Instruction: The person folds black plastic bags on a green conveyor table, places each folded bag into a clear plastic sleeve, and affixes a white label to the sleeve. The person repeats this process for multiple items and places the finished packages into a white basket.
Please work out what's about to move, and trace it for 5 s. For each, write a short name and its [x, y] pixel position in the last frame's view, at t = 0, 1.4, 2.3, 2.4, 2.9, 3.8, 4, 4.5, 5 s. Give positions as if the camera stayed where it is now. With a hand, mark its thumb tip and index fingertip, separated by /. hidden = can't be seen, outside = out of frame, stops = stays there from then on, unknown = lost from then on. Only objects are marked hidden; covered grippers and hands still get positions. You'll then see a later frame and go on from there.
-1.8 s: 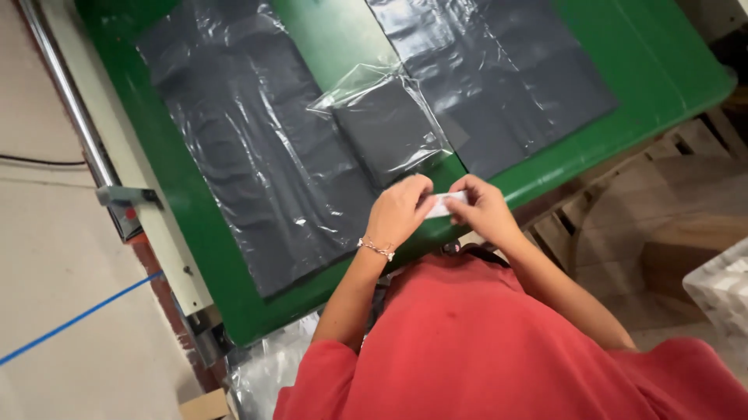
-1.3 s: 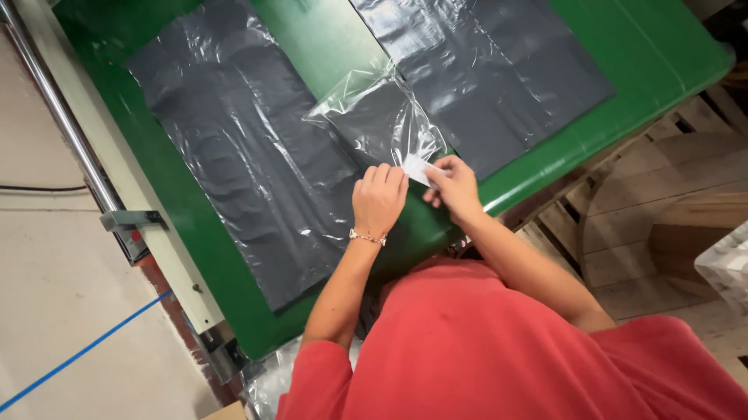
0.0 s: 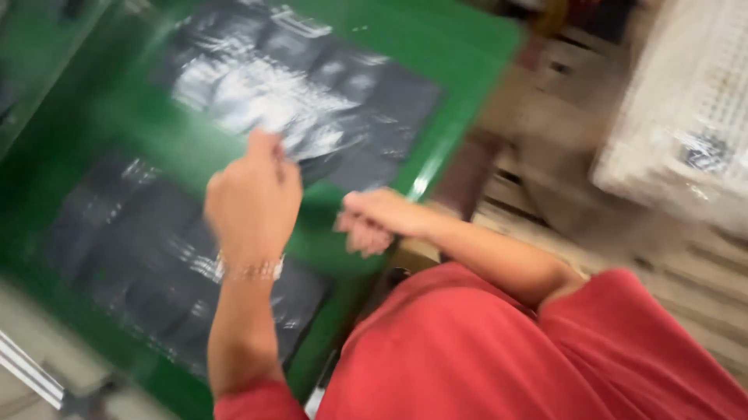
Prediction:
black plastic bag: [292, 93] [292, 93] [264, 107] [258, 97] [269, 85] [269, 91] [289, 94] [299, 115] [312, 91]
left hand: [285, 167]/[279, 166] [406, 205]/[379, 190] [401, 190]/[361, 179] [387, 185]/[361, 179] [302, 178]/[290, 175] [320, 91]/[312, 89] [241, 119]/[276, 97] [265, 165]/[257, 168] [323, 121]/[293, 106]
right hand: [346, 188]/[350, 221] [575, 42]/[570, 18] [390, 89]/[386, 57] [379, 77]/[361, 50] [386, 91]/[380, 71] [274, 64]/[270, 46] [282, 59]/[264, 44] [348, 87]/[339, 91] [288, 139]/[268, 108]

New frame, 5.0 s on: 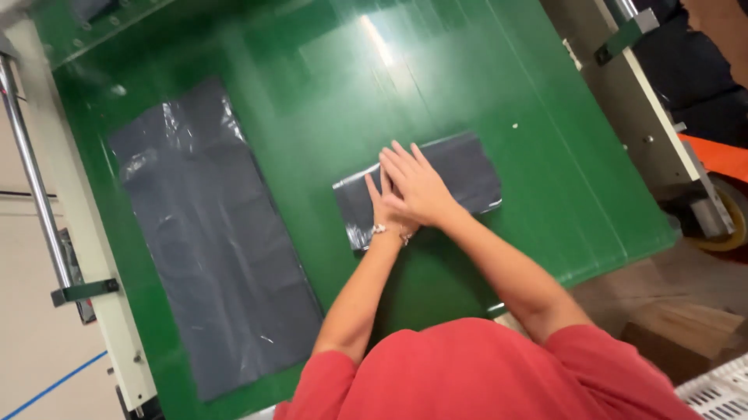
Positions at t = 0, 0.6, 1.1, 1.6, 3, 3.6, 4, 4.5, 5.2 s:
black plastic bag: [438, 181] [426, 186] [459, 205] [443, 209] stops
black plastic bag: [210, 239] [210, 239] [210, 239] [229, 253] [322, 227] [296, 243] [305, 230] [318, 239] [315, 266]
left hand: [427, 195]/[410, 162] [406, 253]/[397, 251] [420, 204]/[411, 196] [334, 359]/[287, 324] [225, 227]/[221, 227] [265, 319]/[246, 308] [268, 290]/[229, 273] [279, 255]/[271, 239] [212, 284]/[231, 272]
right hand: [386, 201]/[386, 159] [419, 256]/[404, 223] [477, 224]/[480, 226] [322, 317]/[312, 299] [328, 177]/[334, 169] [333, 295]/[337, 266] [322, 259]/[322, 221] [318, 182]/[308, 146] [344, 292]/[341, 294]

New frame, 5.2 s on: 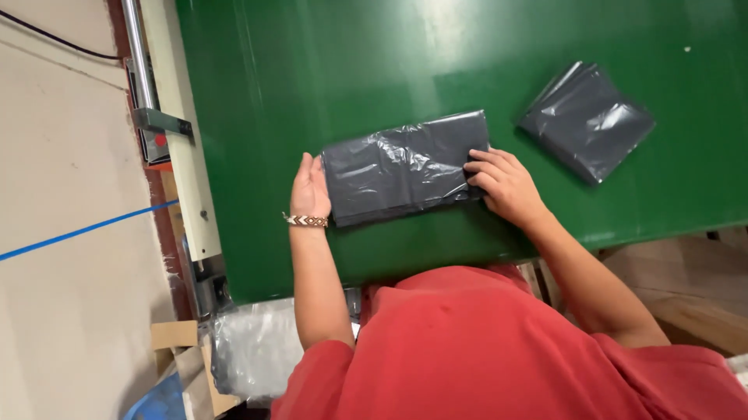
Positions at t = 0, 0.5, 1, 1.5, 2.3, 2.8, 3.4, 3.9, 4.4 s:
black plastic bag: [587, 121] [587, 121] [587, 121] [587, 121] [606, 140] [590, 137] [518, 194] [440, 202] [441, 206]
black plastic bag: [406, 167] [410, 169] [417, 165] [434, 184] [597, 134] [581, 133] [510, 191] [436, 200] [437, 203]
left hand: [309, 153]/[328, 146] [416, 183]/[385, 145] [385, 233]/[381, 225] [401, 181]/[389, 190] [595, 104]/[592, 78] [603, 95]/[564, 86] [514, 180]/[494, 161] [309, 320]/[304, 310] [294, 287]/[288, 284]
right hand: [475, 181]/[472, 182] [410, 181]/[425, 130] [392, 244]/[383, 211] [466, 195]/[457, 196] [641, 131]/[666, 116] [629, 127]/[650, 115] [515, 186]/[506, 157] [430, 196]/[425, 180] [429, 202]/[426, 186]

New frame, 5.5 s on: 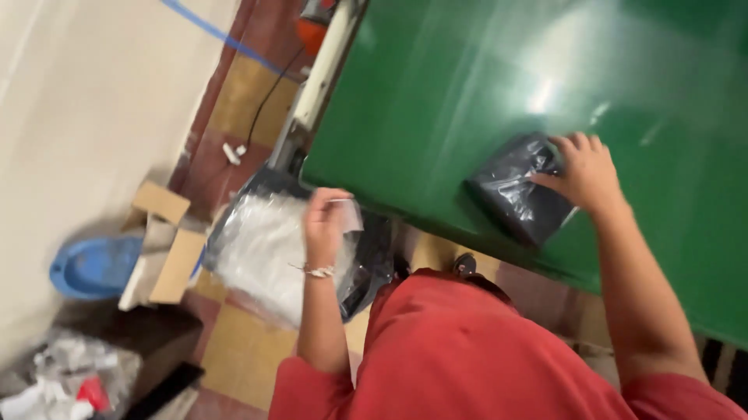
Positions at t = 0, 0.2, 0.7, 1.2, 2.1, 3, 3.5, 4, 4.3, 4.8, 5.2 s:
black plastic bag: [522, 192] [532, 184] [532, 184] [520, 201] [516, 180] [588, 240] [602, 243] [563, 212] [568, 206] [563, 199] [543, 159]
black plastic bag: [520, 188] [532, 179] [532, 179] [519, 196] [514, 176] [588, 236] [602, 241] [563, 208] [568, 202] [563, 195] [543, 155]
white label: [347, 215] [473, 228] [549, 213] [526, 194] [513, 177] [598, 234] [619, 239] [573, 204] [573, 197] [564, 192] [552, 147]
clear plastic sleeve: hidden hidden hidden hidden [278, 253] [483, 91] [541, 124] [557, 111] [558, 112] [591, 107] [539, 110]
left hand: [341, 204]/[346, 200] [467, 216]/[474, 205] [537, 201]/[538, 196] [526, 179]/[502, 152] [331, 271]/[318, 271] [525, 160]/[515, 161] [562, 172]/[555, 167] [590, 173]/[575, 152] [589, 161]/[586, 157] [608, 162]/[607, 160] [537, 161]/[536, 153]
right hand: [528, 178]/[546, 145] [486, 229]/[495, 199] [563, 212]/[567, 198] [540, 196]/[570, 164] [519, 187]/[522, 171] [594, 240]/[605, 228] [619, 244]/[625, 233] [577, 208]/[587, 201] [577, 204]/[591, 193] [569, 189]/[580, 166] [601, 154]/[573, 155]

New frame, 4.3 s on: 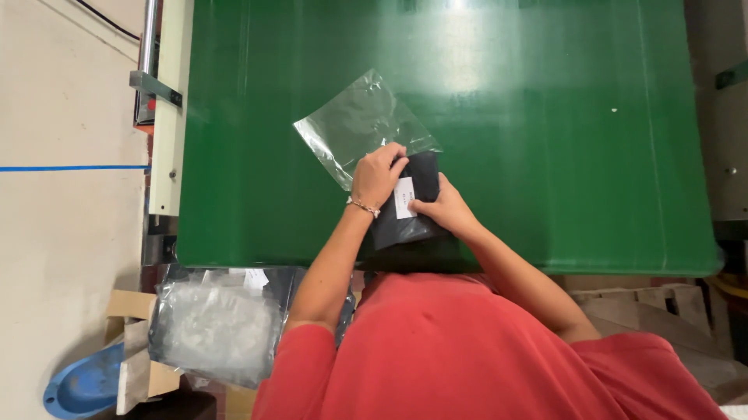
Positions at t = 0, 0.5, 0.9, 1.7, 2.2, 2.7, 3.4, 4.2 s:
black plastic bag: [409, 204] [413, 196] [385, 165] [382, 162] [362, 173] [384, 135] [483, 160] outside
black plastic bag: [409, 201] [413, 192] [385, 161] [382, 159] [363, 170] [386, 133] [485, 158] outside
white label: [404, 197] [406, 191] [383, 154] [375, 151] [372, 158] [406, 138] [519, 169] outside
clear plastic sleeve: [360, 128] [362, 124] [349, 130] [329, 128] [321, 127] [388, 122] [488, 155] outside
left hand: [408, 160]/[404, 157] [401, 163]/[401, 161] [363, 176]/[359, 170] [371, 111]/[374, 108] [378, 118]/[390, 115] [383, 155]/[388, 148] [449, 248]/[447, 249] outside
right hand: [405, 203]/[423, 185] [404, 189]/[416, 162] [422, 146]/[412, 151] [387, 162]/[393, 152] [373, 167]/[379, 158] [407, 165]/[418, 156] [509, 194]/[503, 190] outside

